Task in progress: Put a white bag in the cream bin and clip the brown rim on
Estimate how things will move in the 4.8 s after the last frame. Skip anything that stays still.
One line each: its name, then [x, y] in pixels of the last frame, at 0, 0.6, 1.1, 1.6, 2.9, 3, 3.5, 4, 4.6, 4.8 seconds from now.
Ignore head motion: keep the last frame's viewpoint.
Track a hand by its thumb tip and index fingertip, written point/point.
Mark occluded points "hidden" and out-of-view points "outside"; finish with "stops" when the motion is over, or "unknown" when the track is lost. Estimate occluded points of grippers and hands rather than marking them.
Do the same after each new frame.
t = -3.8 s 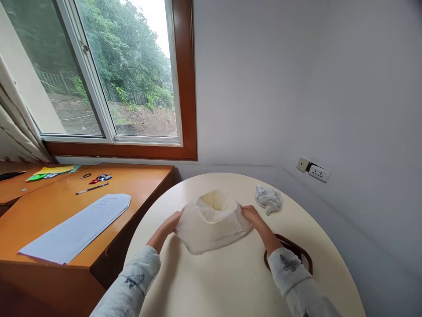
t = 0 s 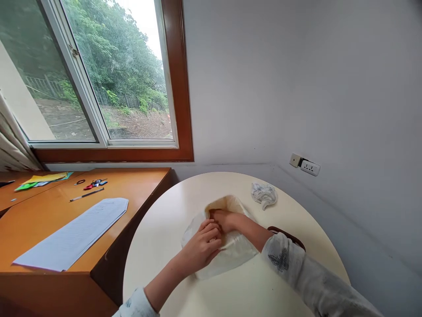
white plastic bag: [224, 242] [226, 242] [219, 239] [219, 232] [222, 243] [219, 245] [218, 246] [220, 246] stops
left hand: [221, 245]/[219, 251] [216, 239]/[213, 242] [211, 227]/[208, 213] [211, 247]/[198, 213] [214, 241]/[213, 212] [205, 243]/[208, 212] [205, 207]/[195, 217] [203, 209]/[193, 216] [211, 206]/[210, 191] [206, 209]/[213, 197]
right hand: [213, 231]/[212, 225] [223, 229]/[231, 236] [228, 227]/[228, 196] [228, 250]/[228, 216] unknown

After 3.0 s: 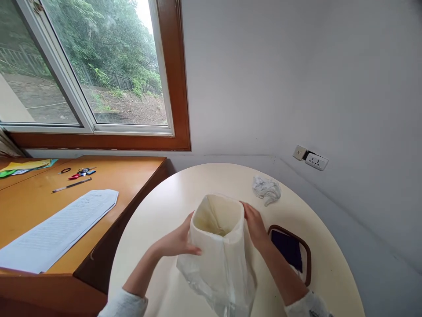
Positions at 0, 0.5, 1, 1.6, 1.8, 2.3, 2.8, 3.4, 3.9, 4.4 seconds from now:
white plastic bag: [218, 253] [216, 257] [219, 256] [219, 257] [220, 256] [220, 259] [221, 255] [225, 260] [232, 276] [235, 276]
left hand: [201, 252]/[205, 213] [202, 209]/[190, 221] [200, 211]/[187, 220] [209, 207]/[208, 189] [203, 210]/[211, 194] [218, 210]/[223, 210] [221, 237]/[219, 232] [220, 245]/[218, 246] [236, 269]/[231, 269] [238, 268]/[235, 264]
right hand: [245, 202]/[233, 201] [209, 196]/[206, 195] [225, 197]/[228, 203] [225, 203]/[229, 208] [234, 208]/[237, 211] [229, 196]/[224, 198] [235, 205]/[222, 204] [238, 208]/[228, 210] unknown

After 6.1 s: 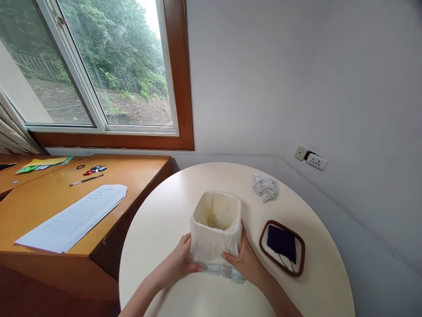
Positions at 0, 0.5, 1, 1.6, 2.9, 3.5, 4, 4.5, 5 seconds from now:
white plastic bag: [216, 238] [215, 236] [217, 241] [220, 247] stops
brown rim: [282, 248] [282, 248] [283, 246] [282, 222] [217, 203] [216, 210] stops
left hand: [201, 265]/[205, 235] [208, 240]/[196, 198] unknown
right hand: [226, 252]/[240, 216] [228, 255]/[236, 218] [275, 262]/[272, 258] [277, 251]/[274, 242] [240, 207]/[239, 189] [238, 212]/[233, 212] [238, 213]/[235, 216] [238, 212]/[232, 199] [238, 212]/[231, 197]

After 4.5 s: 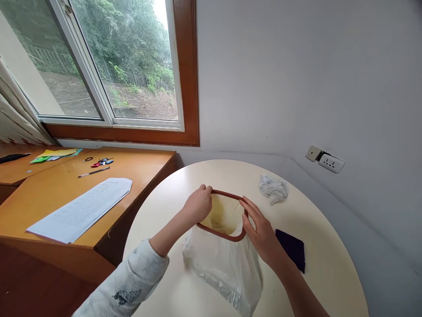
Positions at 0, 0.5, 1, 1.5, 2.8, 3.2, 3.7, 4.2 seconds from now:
white plastic bag: [222, 254] [222, 254] [222, 254] [222, 254] [287, 241] [283, 236] stops
cream bin: [220, 229] [220, 229] [220, 229] [220, 229] [293, 227] stops
brown rim: [221, 216] [221, 215] [221, 215] [223, 214] [300, 208] stops
dark navy cloth pouch: [291, 250] [291, 250] [291, 250] [288, 248] [310, 285] [311, 285] [313, 291] [313, 291]
left hand: [208, 195]/[213, 197] [220, 196]/[222, 187] [218, 190]/[221, 184] [231, 247]/[231, 228] [298, 230]/[289, 220] [256, 233]/[253, 198] [187, 276]/[188, 239] [198, 281]/[207, 246]
right hand: [245, 216]/[238, 201] [245, 216]/[238, 199] [244, 216]/[238, 199] [286, 235]/[282, 224] [319, 306]/[304, 288] [323, 304]/[307, 280] [234, 278]/[237, 246] unknown

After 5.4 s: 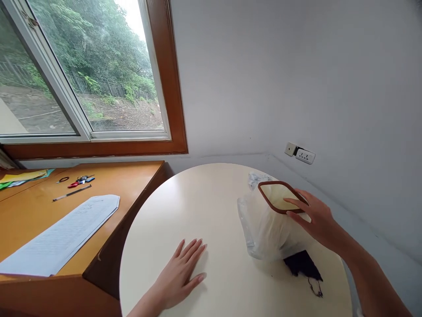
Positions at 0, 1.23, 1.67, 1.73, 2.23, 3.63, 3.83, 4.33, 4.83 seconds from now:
white plastic bag: [269, 222] [221, 243] [223, 241] [223, 241] [224, 239] [220, 241] [222, 243] [224, 229] [222, 217]
cream bin: [274, 214] [218, 227] stops
brown rim: [283, 197] [220, 211] [219, 208] [219, 208] [262, 184] [289, 226] stops
right hand: [289, 212]/[286, 202] [230, 230]/[229, 232] [231, 224]/[228, 225] [230, 224]/[227, 225] [258, 207]/[256, 205] [244, 220]/[240, 225] [240, 225]/[234, 220] [251, 199]/[248, 190] [274, 192]/[270, 184]

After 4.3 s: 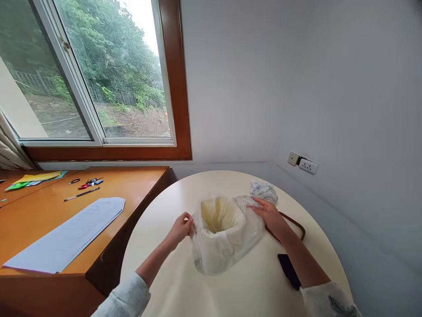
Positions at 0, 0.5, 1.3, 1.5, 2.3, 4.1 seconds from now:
white plastic bag: [224, 236] [222, 223] [220, 228] [222, 222] [219, 199] [234, 233]
left hand: [197, 217]/[193, 223] [170, 200]/[166, 199] [155, 212]/[159, 219] [156, 209]/[150, 221] [231, 160]/[226, 171] [248, 250]/[244, 226]
right hand: [251, 207]/[248, 198] [273, 200]/[270, 193] [283, 219]/[276, 213] [286, 215]/[279, 209] [213, 187]/[210, 169] [224, 176]/[223, 180]

